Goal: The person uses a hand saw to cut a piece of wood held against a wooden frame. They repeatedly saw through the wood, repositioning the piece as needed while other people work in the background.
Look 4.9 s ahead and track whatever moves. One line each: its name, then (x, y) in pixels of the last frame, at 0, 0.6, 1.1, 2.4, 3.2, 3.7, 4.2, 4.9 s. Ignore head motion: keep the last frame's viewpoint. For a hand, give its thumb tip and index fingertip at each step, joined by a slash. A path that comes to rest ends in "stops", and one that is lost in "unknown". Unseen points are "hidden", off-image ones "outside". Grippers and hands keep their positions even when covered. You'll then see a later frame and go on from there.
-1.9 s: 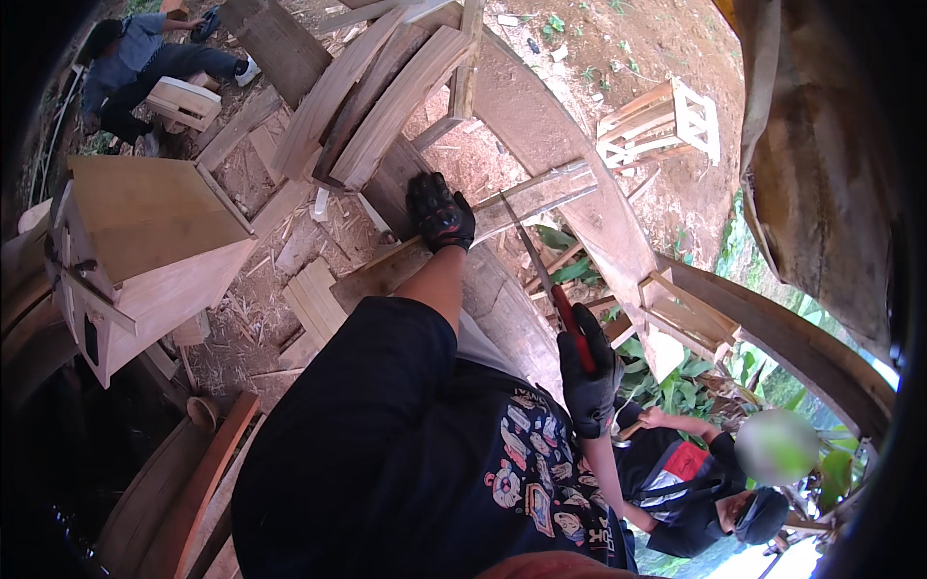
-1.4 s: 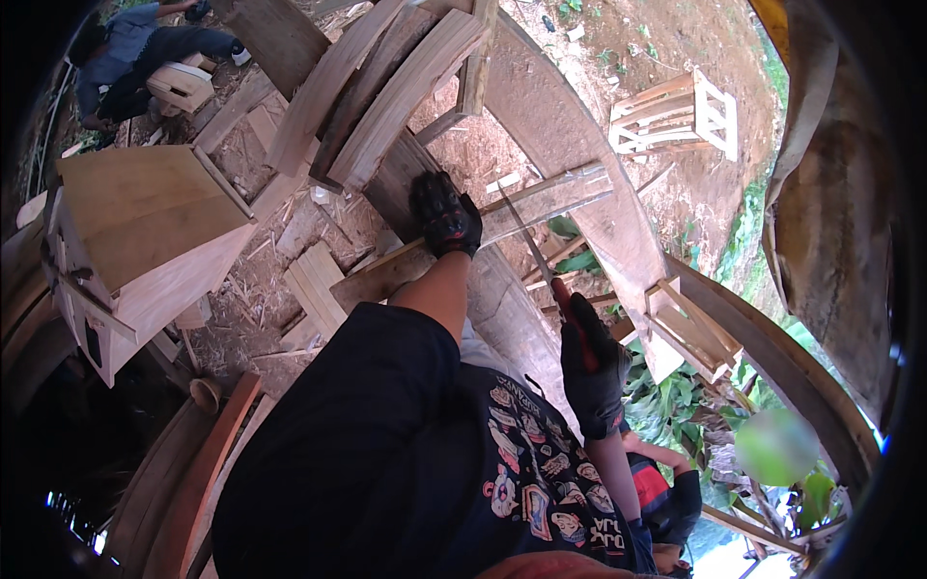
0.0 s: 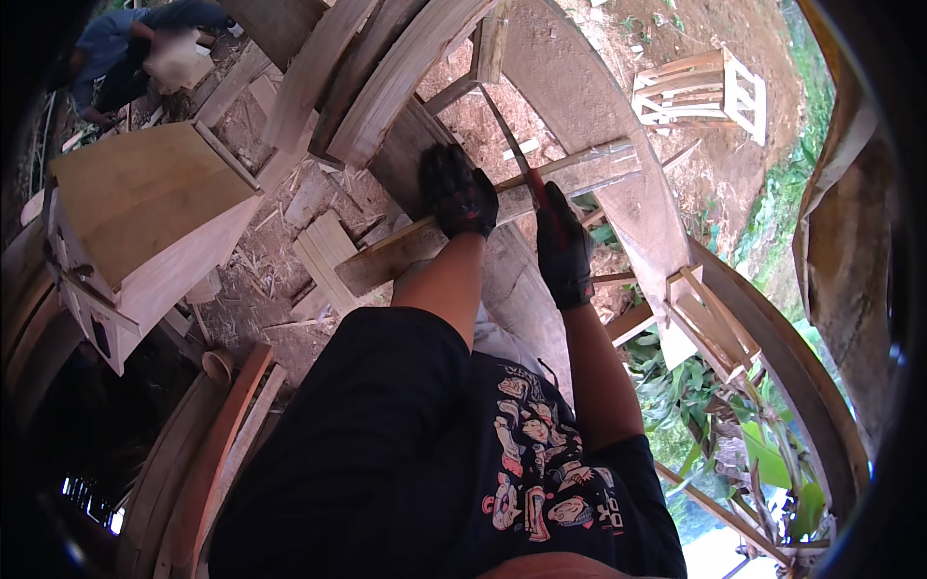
red-handled hand saw: (526, 169) (528, 169) (569, 290) (561, 232) (562, 246) (556, 250) (570, 243) (564, 246)
left hand: (478, 174)/(454, 148) (484, 172)/(460, 145) (482, 176)/(456, 145) (483, 172)/(456, 144) (502, 196)/(486, 192) (500, 196)/(484, 191) (500, 195)/(483, 189) (499, 179)/(485, 178)
right hand: (546, 215)/(552, 189) (555, 217)/(553, 190) (585, 354)/(587, 317) (576, 262)/(580, 232) (574, 299)/(576, 263) (568, 305)/(568, 264) (583, 297)/(588, 267) (581, 296)/(586, 265)

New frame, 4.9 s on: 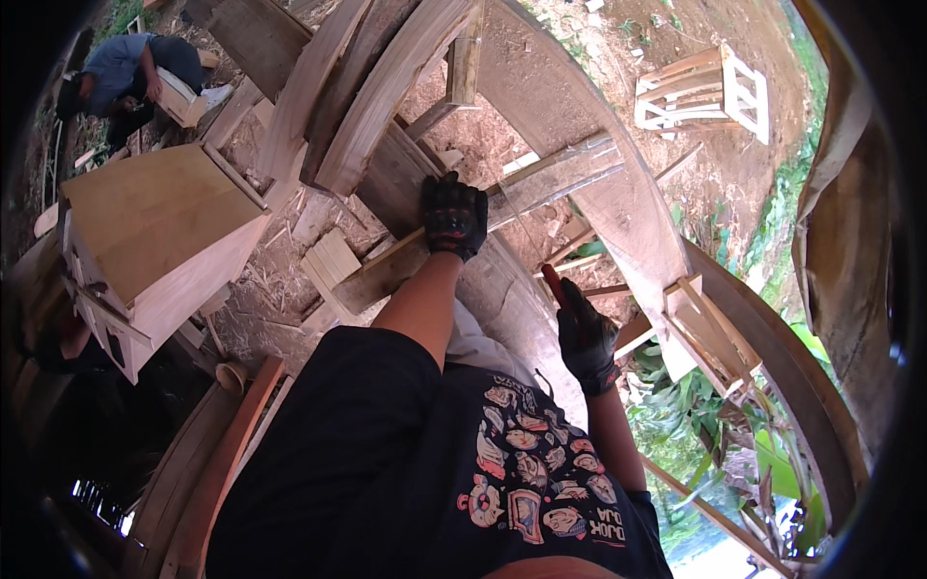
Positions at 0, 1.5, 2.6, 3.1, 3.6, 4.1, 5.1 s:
red-handled hand saw: (543, 262) (558, 290) (510, 214) (501, 196) (545, 305) (498, 213) (543, 285)
right hand: (562, 312)/(564, 281) (576, 343)/(579, 313) (522, 266)/(523, 227) (504, 245)/(510, 204) (556, 375)/(557, 334) (500, 263)/(501, 221) (557, 349)/(564, 311)

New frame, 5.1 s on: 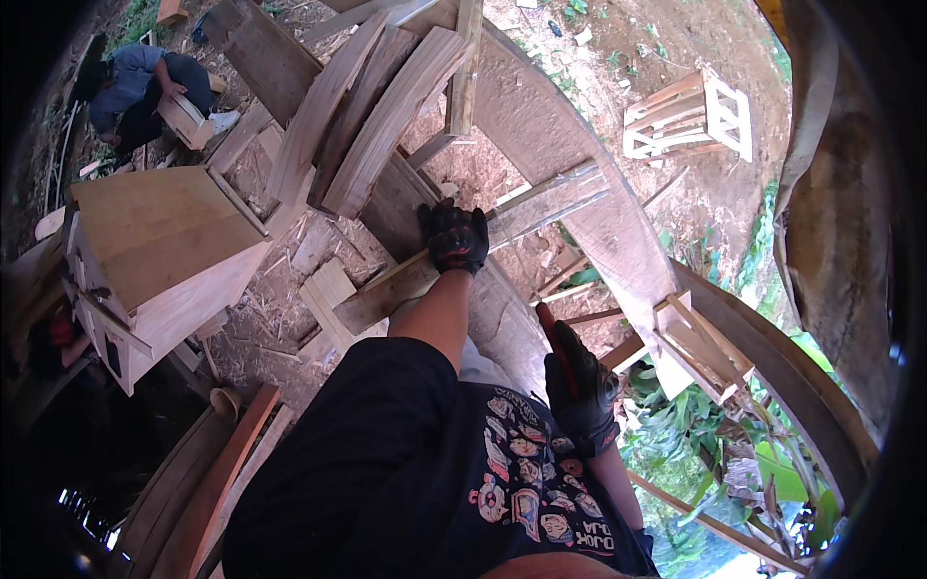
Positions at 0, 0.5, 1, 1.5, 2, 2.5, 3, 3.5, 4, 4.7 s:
red-handled hand saw: (537, 300) (490, 215) (495, 217) (492, 200) (499, 218) (522, 256) (550, 314) (540, 284) (530, 274) (494, 211)
right hand: (552, 360)/(557, 323) (497, 256)/(495, 219) (511, 264)/(507, 227) (492, 221)/(497, 214) (517, 275)/(526, 243) (542, 291)/(546, 263) (571, 366)/(574, 340) (564, 325)/(560, 294) (549, 317)/(548, 288) (501, 243)/(499, 216)

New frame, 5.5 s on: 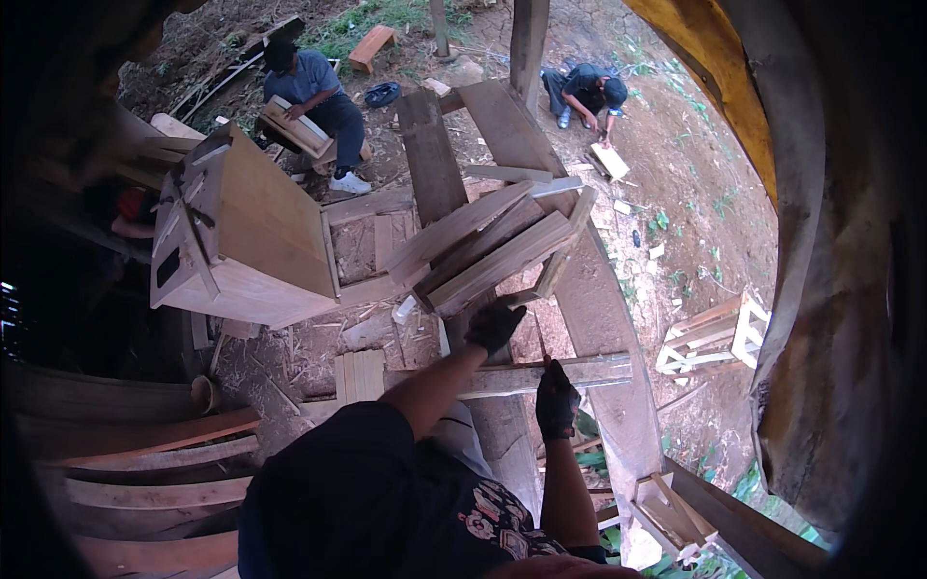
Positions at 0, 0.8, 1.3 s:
left hand: (521, 308)/(514, 309) (411, 103)/(381, 93) (509, 406)/(511, 361)

